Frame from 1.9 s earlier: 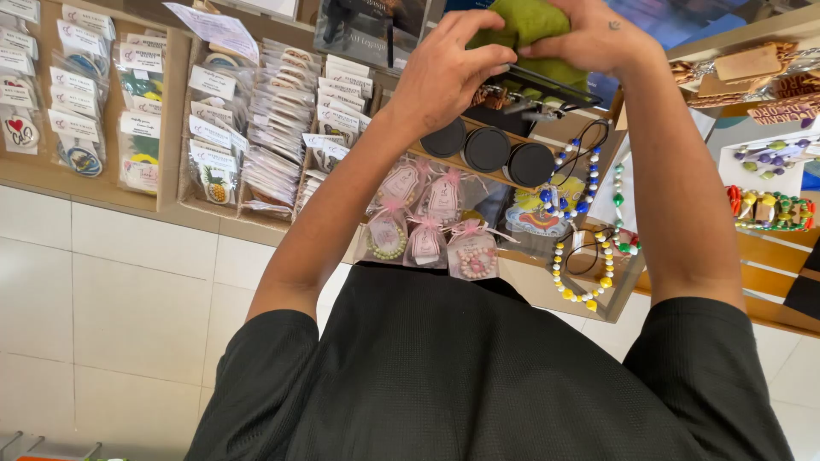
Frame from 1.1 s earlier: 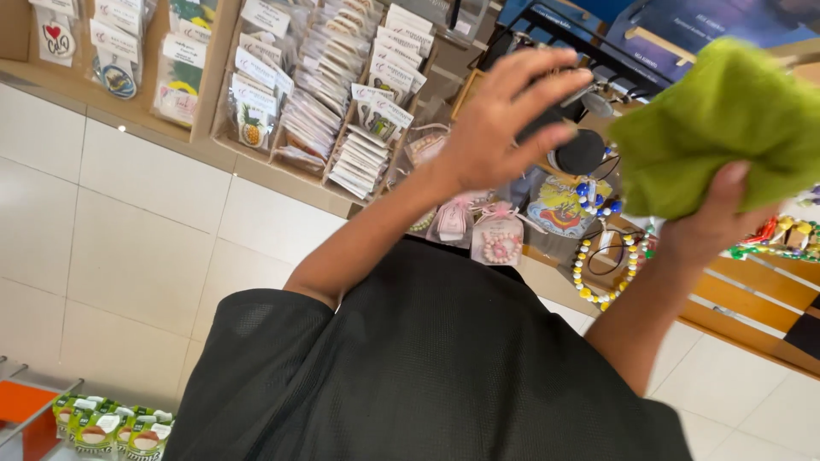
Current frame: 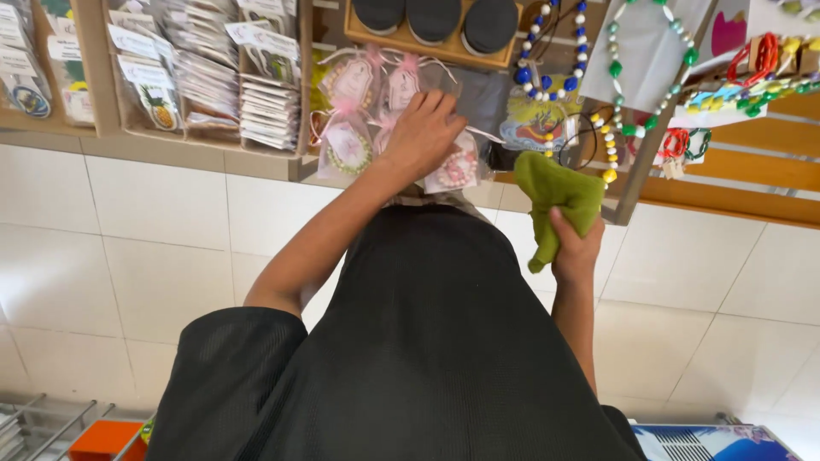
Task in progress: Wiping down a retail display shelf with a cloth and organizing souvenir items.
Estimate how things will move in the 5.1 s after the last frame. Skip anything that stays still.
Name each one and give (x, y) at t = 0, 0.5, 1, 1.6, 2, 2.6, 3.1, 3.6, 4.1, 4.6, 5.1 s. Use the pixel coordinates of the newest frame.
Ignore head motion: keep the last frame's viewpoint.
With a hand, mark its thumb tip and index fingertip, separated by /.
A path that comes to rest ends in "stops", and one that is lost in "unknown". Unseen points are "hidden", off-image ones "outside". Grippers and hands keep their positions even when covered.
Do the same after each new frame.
green cloth: (559, 202) (514, 204) (487, 169) (478, 146) (475, 128) (479, 180) (478, 126) (475, 195) (461, 233) (465, 236) (457, 234)
pouch with pink bead bracelet: (454, 166) (429, 158) (398, 187) (405, 184) (406, 184) (412, 190) (401, 183) (410, 170) (451, 157) (453, 144) (453, 144)
left hand: (454, 148)/(457, 125) (436, 160)/(431, 153) (395, 186)/(391, 180) (384, 180)/(379, 173) (385, 182)/(378, 175) (390, 192)/(384, 185) (373, 185)/(367, 181) (392, 160)/(385, 152) (462, 138)/(455, 127) (436, 130)/(437, 111) (382, 123)/(380, 115)
right hand: (553, 212)/(561, 190) (509, 228)/(524, 192) (450, 204)/(470, 157) (438, 161)/(449, 118) (435, 132)/(447, 98) (429, 203)/(426, 175) (442, 131)/(452, 114) (442, 202)/(450, 184) (461, 231)/(467, 227) (461, 253)/(464, 226) (454, 251)/(456, 221)

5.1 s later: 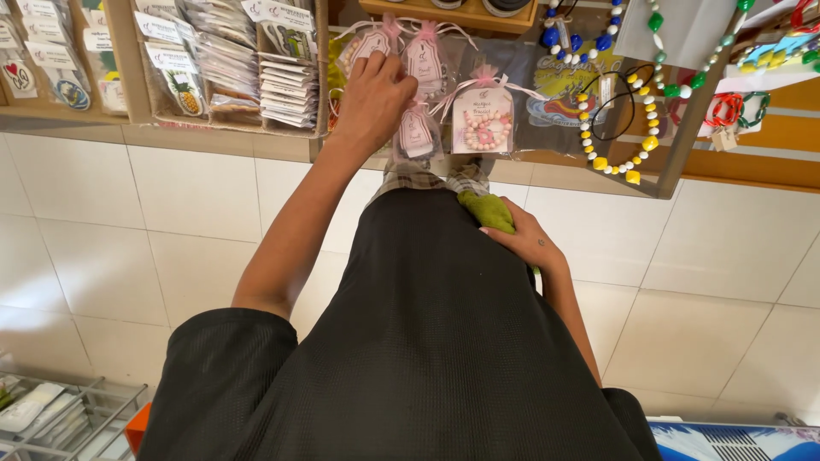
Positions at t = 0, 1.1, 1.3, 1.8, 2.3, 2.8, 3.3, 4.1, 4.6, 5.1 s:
green cloth: (488, 214) (429, 142) (429, 144) (429, 153) (440, 142) (489, 193) (518, 196) (487, 195) (499, 178) (436, 66)
pouch with dark bead bracelet: (415, 132) (332, 177) (312, 182) (283, 166) (320, 162) (424, 139) (442, 142) stops
pouch with gray bead bracelet: (424, 64) (424, 64) (424, 64) (424, 64) (424, 64) (424, 64) (424, 64) (446, 77) (441, 70) (336, 82)
left hand: (408, 99)/(405, 91) (300, 177)/(292, 174) (277, 178)/(267, 176) (242, 159)/(235, 154) (280, 154)/(278, 145) (419, 114)/(414, 106) (426, 73)/(419, 66) (440, 46)/(456, 27) (419, 45)/(417, 37) (285, 64)/(291, 56)
right hand: (485, 231)/(487, 201) (414, 169)/(404, 136) (414, 156)/(406, 136) (409, 177)/(407, 139) (416, 168)/(414, 128) (487, 226)/(484, 187) (517, 224)/(523, 189) (486, 230)/(486, 188) (498, 213)/(503, 171) (454, 95)/(444, 63)

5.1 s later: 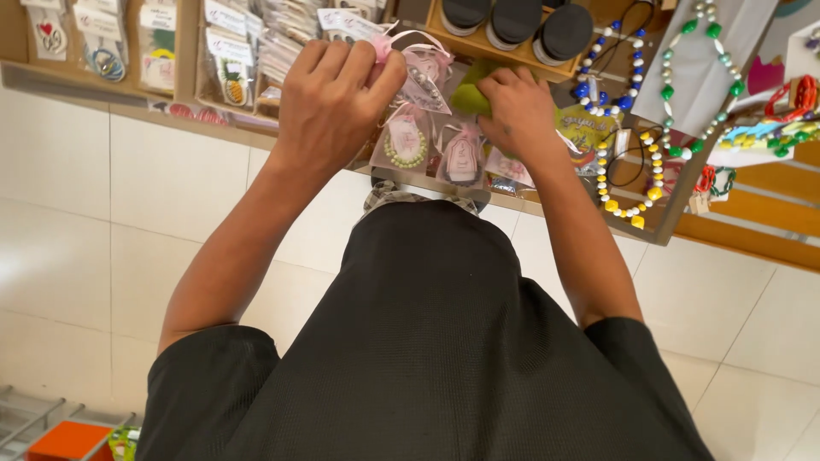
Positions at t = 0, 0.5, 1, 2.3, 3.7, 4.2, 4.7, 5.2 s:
green cloth: (477, 92) (471, 90) (473, 104) (531, 262) (483, 214) (532, 233) (519, 228) (510, 220)
pouch with pink bead bracelet: (507, 164) (507, 164) (507, 164) (507, 164) (507, 164) (507, 164) (530, 144) (541, 128)
pouch with gray bead bracelet: (422, 85) (370, 85) (384, 89) (493, 110) (492, 92) stops
left hand: (377, 60)/(385, 55) (328, 68)/(334, 60) (341, 67)/(348, 61) (492, 83)/(498, 78) (447, 182)/(447, 153) (443, 183)/(442, 159) (442, 179)/(442, 155) (434, 181)/(462, 157)
right hand: (488, 120)/(483, 91) (487, 98)/(475, 93) (481, 109)/(465, 102) (528, 259)/(529, 241) (475, 211)/(483, 166) (531, 227)/(540, 188) (519, 221)/(525, 185) (511, 213)/(519, 178)

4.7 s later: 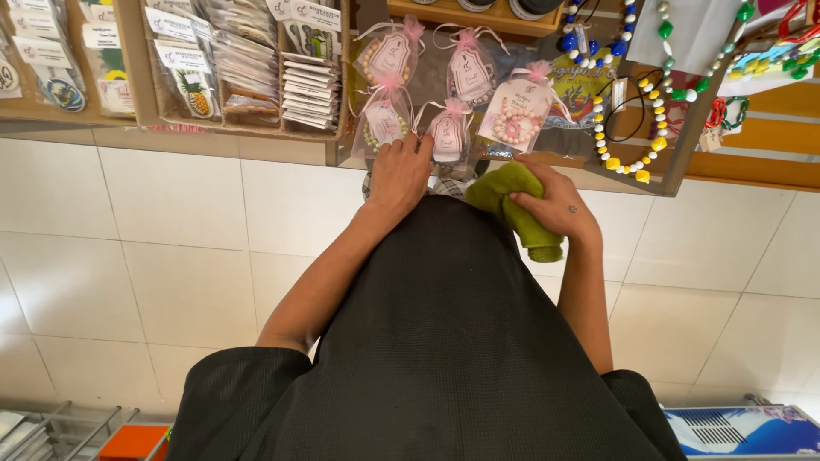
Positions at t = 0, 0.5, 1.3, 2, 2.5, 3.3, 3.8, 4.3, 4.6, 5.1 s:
green cloth: (516, 205) (506, 199) (517, 208) (529, 218) (477, 95) (430, 48) (428, 43) (434, 50) (440, 49) (440, 123)
pouch with pink bead bracelet: (518, 114) (528, 94) stops
pouch with cream bead bracelet: (389, 58) (389, 58) (409, 52) (419, 49) (379, 30) (333, 46) (336, 45) (337, 46) (344, 44) (376, 39)
left hand: (429, 164)/(426, 140) (421, 169)/(447, 140) (407, 33)/(392, 31) (414, 39)/(398, 31) outside/(360, 11) (292, 15)/(298, 24) (295, 12)/(293, 21) (298, 17)/(293, 27) (302, 13)/(295, 20) (359, 5)/(342, 7)
right hand: (515, 198)/(517, 159) (506, 192)/(510, 153) (518, 202)/(523, 166) (532, 210)/(542, 175) (483, 91)/(493, 53) (382, 72)/(383, 49) (382, 78)/(380, 49) (390, 86)/(383, 57) (386, 92)/(386, 55) (451, 126)/(440, 93)

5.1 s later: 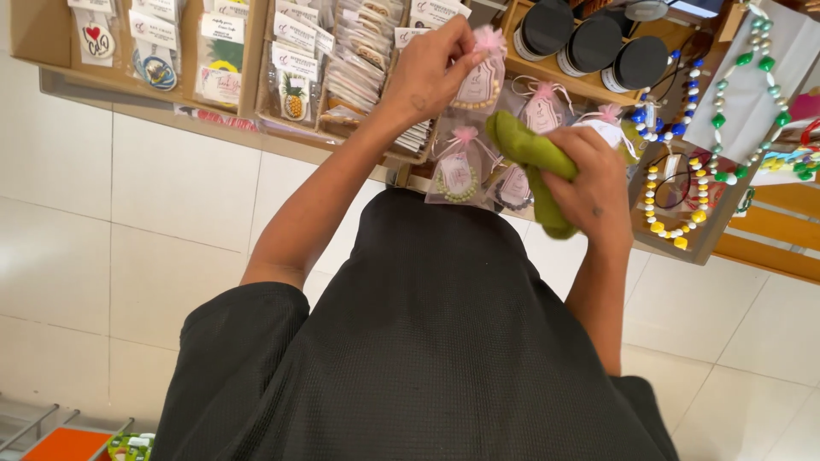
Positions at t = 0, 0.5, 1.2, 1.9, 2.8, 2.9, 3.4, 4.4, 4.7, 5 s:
green cloth: (536, 164) (555, 229) (593, 246) (584, 268) (467, 216) (435, 195) (422, 167) (426, 170) (412, 218) (459, 262)
pouch with cream bead bracelet: (477, 79) (493, 103) (480, 106) stops
pouch with green bead bracelet: (456, 174) (456, 174) (456, 174) (471, 182) (425, 231) (403, 235) (349, 232) (295, 187) (343, 205) (435, 222)
left hand: (482, 50)/(465, 48) (496, 85)/(488, 76) (464, 153)/(467, 116) (460, 176)/(462, 167) (433, 233)/(437, 201) (410, 240)/(409, 208) (345, 233)/(346, 205) (291, 192)/(297, 165) (334, 208)/(348, 188) (444, 217)/(459, 208)
right hand: (545, 169)/(544, 138) (568, 231)/(574, 211) (633, 269)/(644, 220) (623, 279)/(614, 247) (470, 210)/(496, 172) (440, 200)/(450, 162) (435, 171)/(433, 142) (438, 175)/(448, 153) (426, 214)/(432, 193) (471, 276)/(471, 258)

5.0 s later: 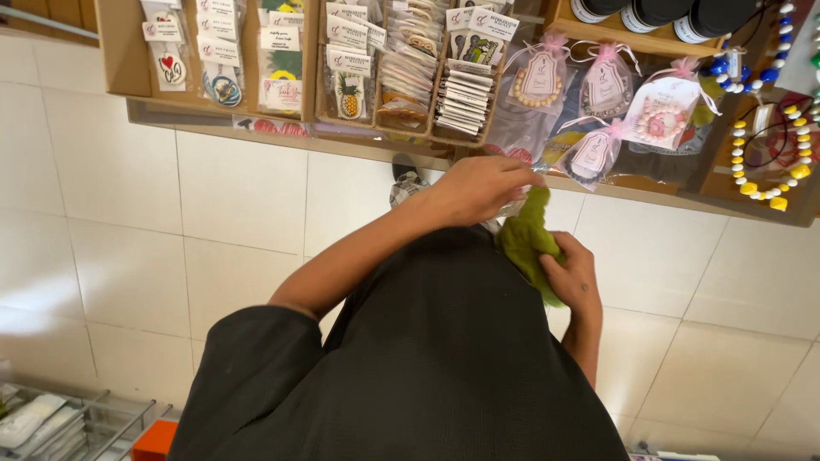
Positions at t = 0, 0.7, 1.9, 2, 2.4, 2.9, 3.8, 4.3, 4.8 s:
green cloth: (530, 243) (545, 242) (534, 238) (534, 238) (541, 239) (547, 237) (547, 222) (543, 214) (545, 210)
pouch with green bead bracelet: (512, 202) (535, 150) (537, 141) stops
divided cardboard tray of packaged souvenirs: (410, 64) (410, 64) (410, 64) (410, 64) (410, 64) (427, 82) (439, 76) (434, 76) (434, 86)
left hand: (524, 196)/(540, 184) (542, 137)/(557, 115) (464, 128)/(460, 126) (464, 126)/(460, 124) (459, 168)/(448, 150) (406, 134)/(402, 137) (416, 136)/(390, 134) (422, 143)/(395, 149) (422, 161)/(411, 145)
right hand: (546, 256)/(542, 238) (561, 255)/(556, 237) (549, 244)/(546, 226) (549, 244)/(546, 226) (552, 242)/(551, 228) (561, 238)/(558, 228) (560, 222)/(556, 209) (557, 212)/(553, 202) (557, 212)/(553, 200)

